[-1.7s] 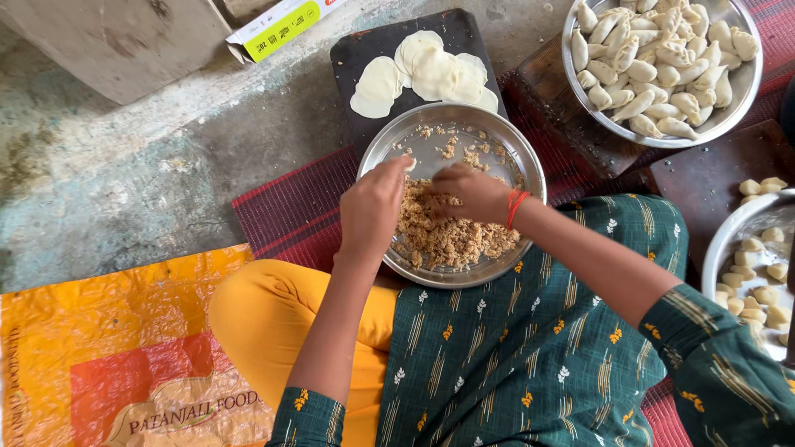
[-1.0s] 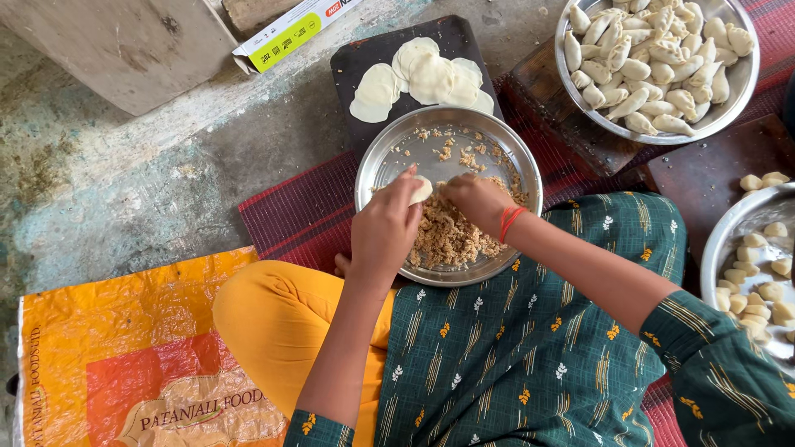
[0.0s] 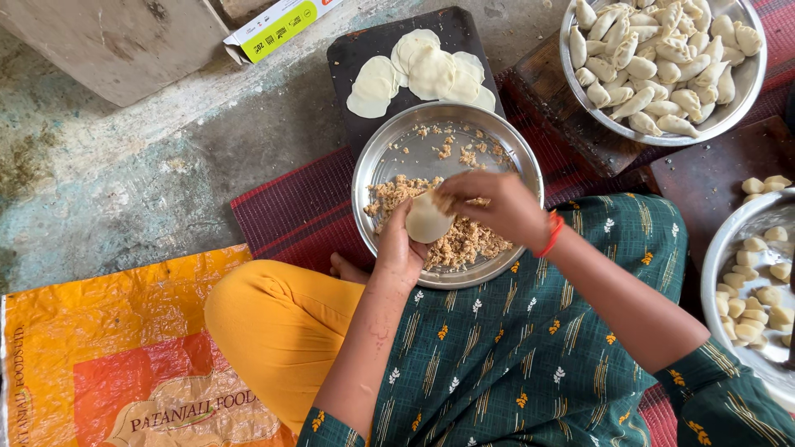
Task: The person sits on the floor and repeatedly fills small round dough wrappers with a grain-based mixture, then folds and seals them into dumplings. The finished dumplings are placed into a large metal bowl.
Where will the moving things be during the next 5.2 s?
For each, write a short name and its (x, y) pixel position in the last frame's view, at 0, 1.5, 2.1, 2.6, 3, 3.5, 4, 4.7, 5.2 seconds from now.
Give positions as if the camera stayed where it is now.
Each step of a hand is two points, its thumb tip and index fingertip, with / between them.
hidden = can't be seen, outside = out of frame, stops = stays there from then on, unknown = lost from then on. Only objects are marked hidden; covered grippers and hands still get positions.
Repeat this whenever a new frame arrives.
round dough wrapper (dumpling): (427, 219) (432, 235) (430, 232) (440, 234) (436, 239) (434, 247) (437, 248) (438, 246) (445, 248)
left hand: (404, 201)/(420, 200) (435, 220)/(442, 209) (416, 218)/(437, 211) (439, 226)/(446, 210) (446, 230)/(452, 223) (437, 235)/(447, 228) (449, 244)/(455, 231) (444, 243)/(454, 230) (446, 247)/(460, 233)
right hand: (452, 209)/(439, 189) (448, 235)/(446, 225) (448, 235)/(439, 225) (467, 238)/(465, 225) (465, 238)/(460, 228) (458, 241)/(455, 234) (464, 242)/(463, 235) (463, 253)/(454, 239) (466, 252)/(456, 239)

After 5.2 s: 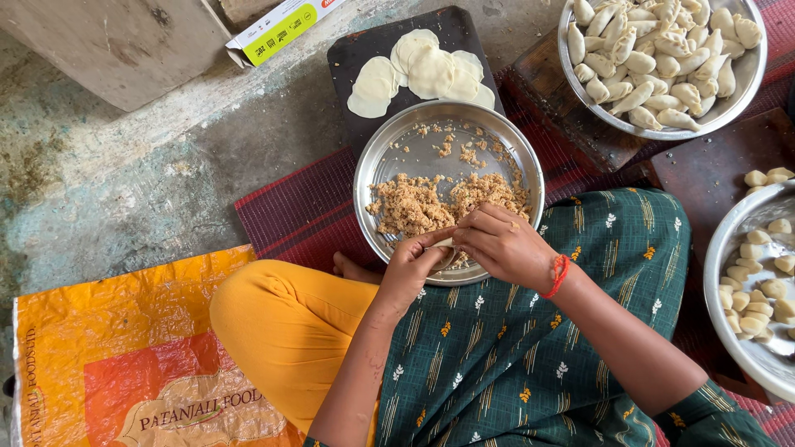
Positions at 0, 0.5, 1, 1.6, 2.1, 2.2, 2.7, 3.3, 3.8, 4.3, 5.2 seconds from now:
round dough wrapper (dumpling): (445, 247) (444, 253) (443, 244) (440, 246) (437, 245) (435, 244) (432, 249) (432, 239) (432, 231) (437, 233) (678, 19)
left hand: (445, 246)/(459, 231) (452, 255)/(462, 239) (442, 244)/(451, 218) (430, 248)/(438, 210) (436, 249)/(435, 209) (430, 243)/(434, 211) (416, 222)/(437, 208) (395, 215)/(429, 210) (394, 213)/(429, 197) (429, 236)/(440, 208) (364, 164)/(372, 155)
right hand: (465, 251)/(455, 238) (465, 256)/(456, 237) (457, 258)/(453, 244) (457, 259)/(452, 241) (447, 256)/(441, 240) (448, 255)/(443, 243) (443, 261)/(437, 245) (442, 262)/(434, 241) (479, 190)/(476, 171) (447, 244)/(443, 227) (654, 34)/(674, 16)

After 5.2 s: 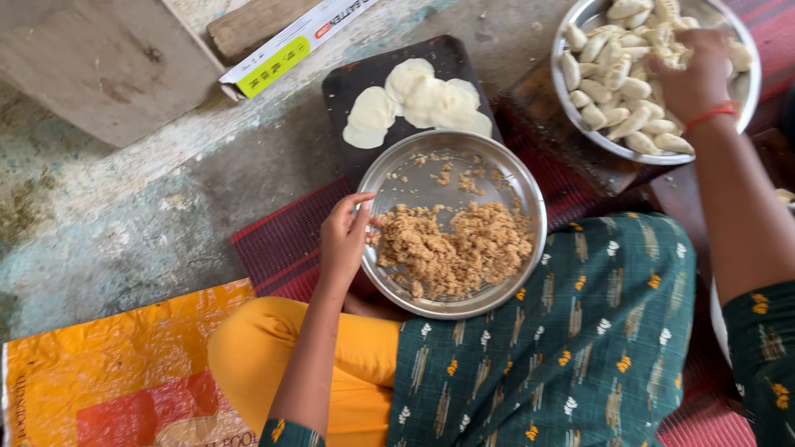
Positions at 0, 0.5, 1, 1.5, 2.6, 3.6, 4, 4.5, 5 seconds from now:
round dough wrapper (dumpling): (371, 112) (371, 112) (371, 112) (376, 106) (356, 238) (405, 248) (417, 245) (430, 242) (431, 242)
left hand: (367, 205)/(374, 195) (360, 153)/(354, 128) (353, 116)/(366, 89) (350, 112)/(368, 93) (341, 225)/(357, 208) (384, 242)/(395, 233) (394, 236)/(409, 231) (410, 230)/(426, 232) (416, 236)/(425, 231)
right hand: (649, 67)/(668, 49) (382, 119)/(387, 107) (380, 109)/(392, 106) (375, 122)/(386, 108) (397, 243)/(389, 226) (448, 228)/(426, 218) (454, 216)/(442, 202) (447, 262)/(429, 250) (467, 226)/(460, 219)

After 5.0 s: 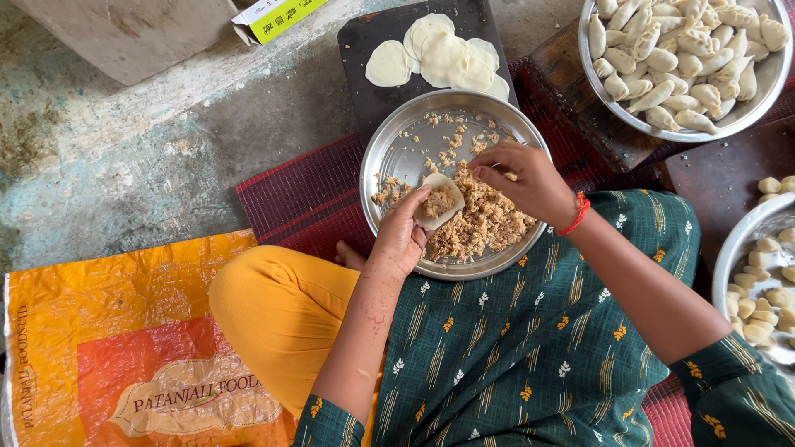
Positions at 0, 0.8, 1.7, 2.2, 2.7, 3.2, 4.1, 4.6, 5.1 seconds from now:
round dough wrapper (dumpling): (437, 201) (438, 206) (441, 215) (439, 218) (441, 222) (442, 226) (442, 215) (447, 209) (442, 194)
left hand: (422, 188)/(431, 186) (426, 197)/(435, 201) (445, 209)/(452, 196) (447, 216)/(447, 203) (440, 216)/(452, 213) (448, 216)/(457, 208) (435, 206)/(456, 187) (446, 203)/(463, 194) (443, 186)/(433, 145)
right hand: (475, 177)/(468, 171) (451, 214)/(446, 200) (467, 210)/(466, 199) (464, 212)/(466, 201) (471, 220)/(460, 206) (465, 220)/(454, 205) (463, 225)/(458, 205) (460, 211)/(455, 197) (455, 208)/(455, 194)

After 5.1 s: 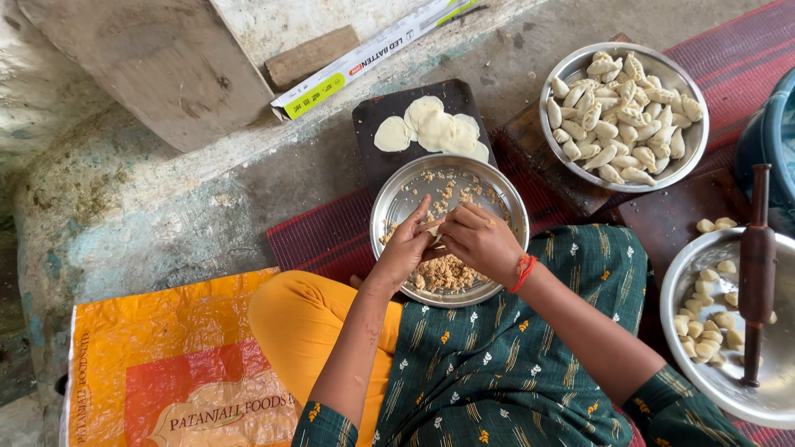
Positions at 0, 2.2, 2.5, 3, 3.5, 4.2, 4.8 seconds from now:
round dough wrapper (dumpling): (434, 232) (627, 93) hidden hidden hidden hidden hidden
left hand: (434, 226)/(426, 194) (380, 209)/(407, 214) (376, 207)/(407, 211) (371, 214)/(403, 217) (377, 219)/(404, 220) stops
right hand: (443, 243)/(443, 232) (610, 96)/(614, 93) (485, 129)/(490, 130) (452, 139)/(464, 137) (451, 138)/(458, 133) (445, 131)/(459, 116) (444, 120)/(448, 110)

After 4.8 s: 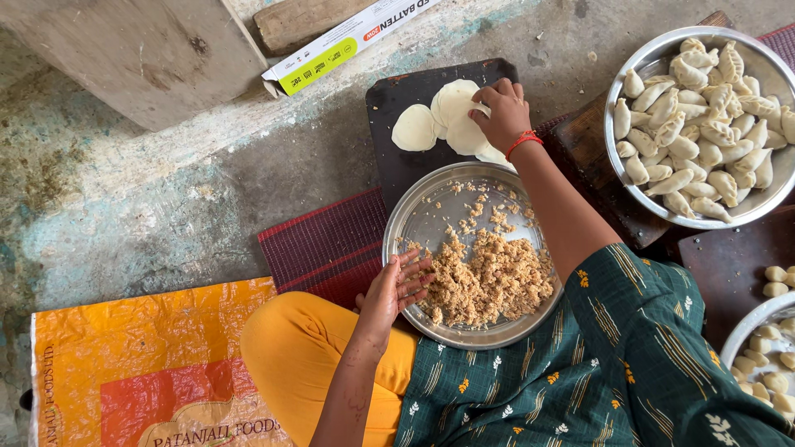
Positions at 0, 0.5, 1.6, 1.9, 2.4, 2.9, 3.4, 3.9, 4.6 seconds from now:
thin round dough wrapper: (467, 128) (474, 144) (469, 230) (472, 231) (476, 234) (477, 235) (477, 236) (481, 236) (490, 215)
thin round dough wrapper: hidden (471, 147) (466, 243) (469, 245) (472, 247) (474, 248) (471, 252) (474, 252) (413, 243)
left hand: (391, 256)/(417, 252) (389, 251)/(412, 244) (465, 261)/(459, 245) (468, 266)/(462, 249) (469, 263)/(467, 248) (472, 258)/(467, 235) (459, 243)/(473, 248) (460, 244)/(472, 231) (413, 237)/(413, 227)
right hand: (472, 116)/(478, 104) (478, 135)/(481, 129) (478, 252)/(480, 238) (482, 254)/(484, 241) (485, 253)/(488, 241) (489, 249)/(493, 240) (492, 246)/(496, 237) (497, 241)/(501, 233) (497, 209)/(496, 204)

